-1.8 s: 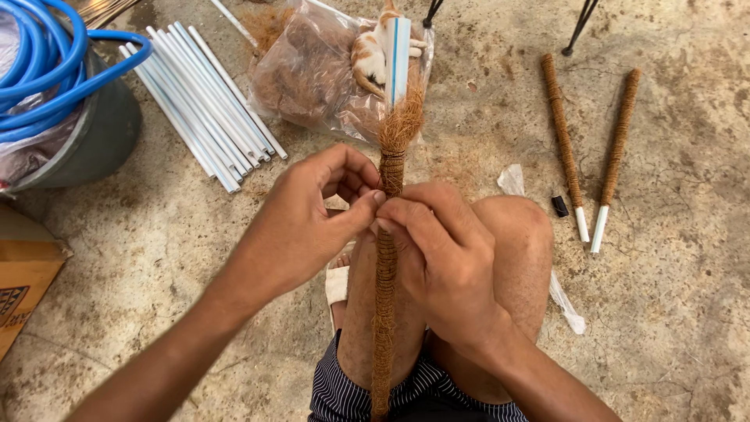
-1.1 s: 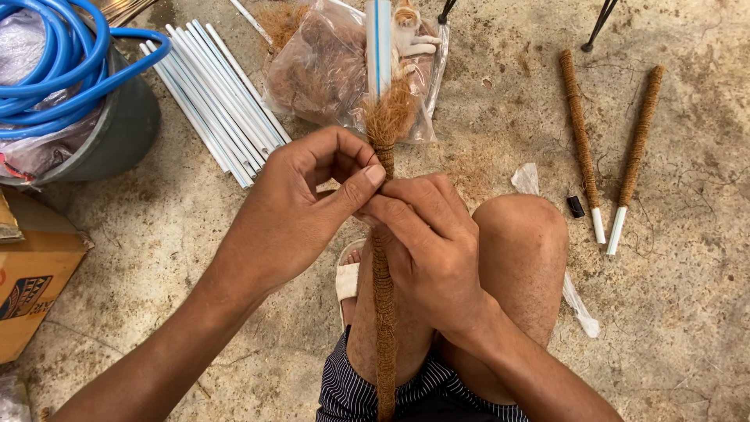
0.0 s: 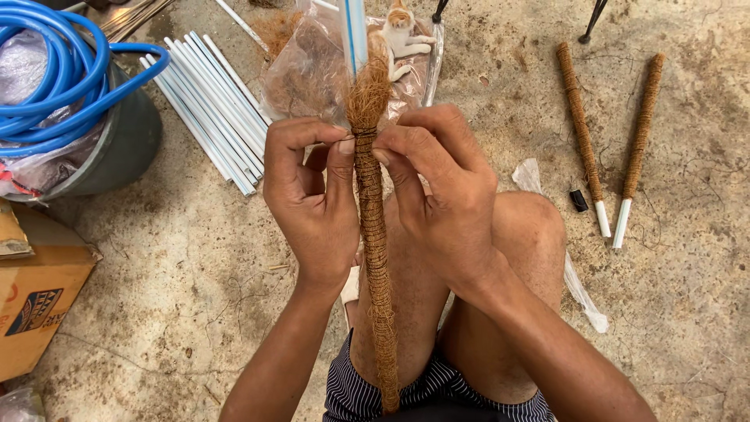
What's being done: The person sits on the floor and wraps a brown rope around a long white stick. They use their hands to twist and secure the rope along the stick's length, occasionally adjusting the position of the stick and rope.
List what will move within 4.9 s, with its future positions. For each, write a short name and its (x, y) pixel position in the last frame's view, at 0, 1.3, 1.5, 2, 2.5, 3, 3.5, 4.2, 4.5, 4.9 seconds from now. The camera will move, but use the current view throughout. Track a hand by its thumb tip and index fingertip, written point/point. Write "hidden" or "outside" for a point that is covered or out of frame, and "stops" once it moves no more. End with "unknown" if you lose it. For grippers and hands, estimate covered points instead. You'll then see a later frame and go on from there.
white pipe wrapped in brown coir fiber: (371, 211) (389, 213) (386, 214) (382, 215) (386, 210) (390, 210) (394, 216) stops
thin dark string: (363, 134) (390, 147) (384, 151) (378, 153) (381, 136) (384, 133) (388, 136) (390, 138) (391, 139) (396, 141)
left hand: (350, 139)/(343, 142) (386, 146)/(391, 139) (386, 145)/(382, 139) (374, 145)/(368, 144) (374, 141)/(372, 137) (379, 140)/(377, 139) (381, 142)/(376, 142) (382, 134)/(385, 141) stops
right hand: (377, 147)/(379, 137) (388, 148)/(431, 113) (383, 153)/(427, 117) (378, 163)/(418, 121) (384, 158)/(392, 140) (390, 145)/(392, 133) (391, 140)/(396, 130) (389, 138)/(397, 134) (394, 136)/(400, 132) (407, 142)/(407, 142)

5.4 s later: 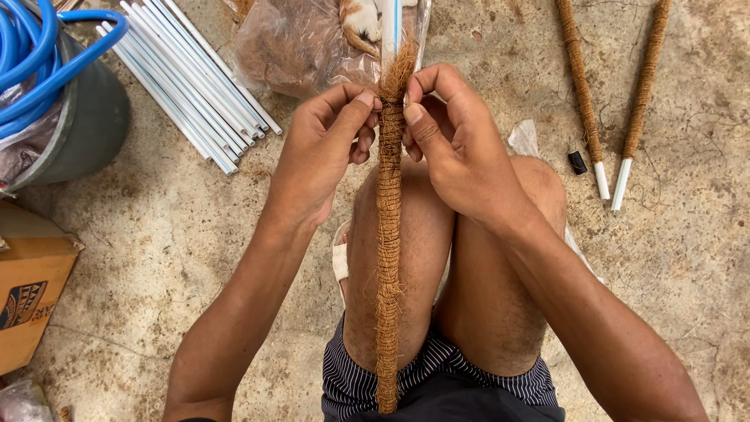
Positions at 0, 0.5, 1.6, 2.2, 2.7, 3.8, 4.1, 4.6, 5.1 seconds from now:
thin dark string: (391, 104) (385, 111) (371, 121) (373, 118) (381, 121) (376, 121) (377, 121) stops
left hand: (370, 97)/(381, 110) (361, 106)/(377, 111) (351, 112)/(366, 113) (349, 114)/(364, 116) (359, 117)/(376, 118) (353, 111)/(379, 109) (357, 111)/(378, 108) (365, 111)/(375, 99) (377, 116)/(373, 97)
right hand: (403, 110)/(405, 108) (402, 116)/(399, 126) (381, 126)/(384, 121) (388, 134)/(393, 122) (405, 127)/(409, 133) (398, 139)/(408, 132) (398, 135)/(405, 128) (408, 133)/(414, 132) (405, 128)/(407, 126)

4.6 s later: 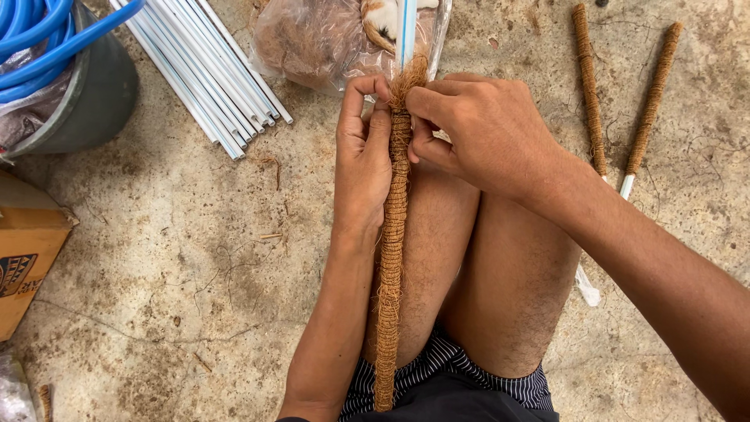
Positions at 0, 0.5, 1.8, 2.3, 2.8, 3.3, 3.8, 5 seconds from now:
white pipe wrapped in brown coir fiber: (397, 197) (397, 196) (367, 203) (370, 205) (368, 206) (366, 208) (364, 206) (178, 169)
thin dark string: (401, 111) (404, 109) (403, 143) (406, 145) (414, 169) (407, 212) (403, 226) hidden
left hand: (386, 100)/(397, 88) (398, 105)/(395, 87) (344, 134)/(360, 105) (360, 157)/(353, 103) (377, 173)/(328, 119) (375, 182)/(309, 152) (376, 178)/(319, 152) (167, 98)/(185, 107)
right hand: (427, 125)/(433, 124) (425, 120)/(426, 117) (459, 148)/(462, 167) (470, 152)/(476, 178) (495, 201)/(520, 235) (463, 250)/(490, 280) (438, 254)/(460, 280) outside/(655, 242)

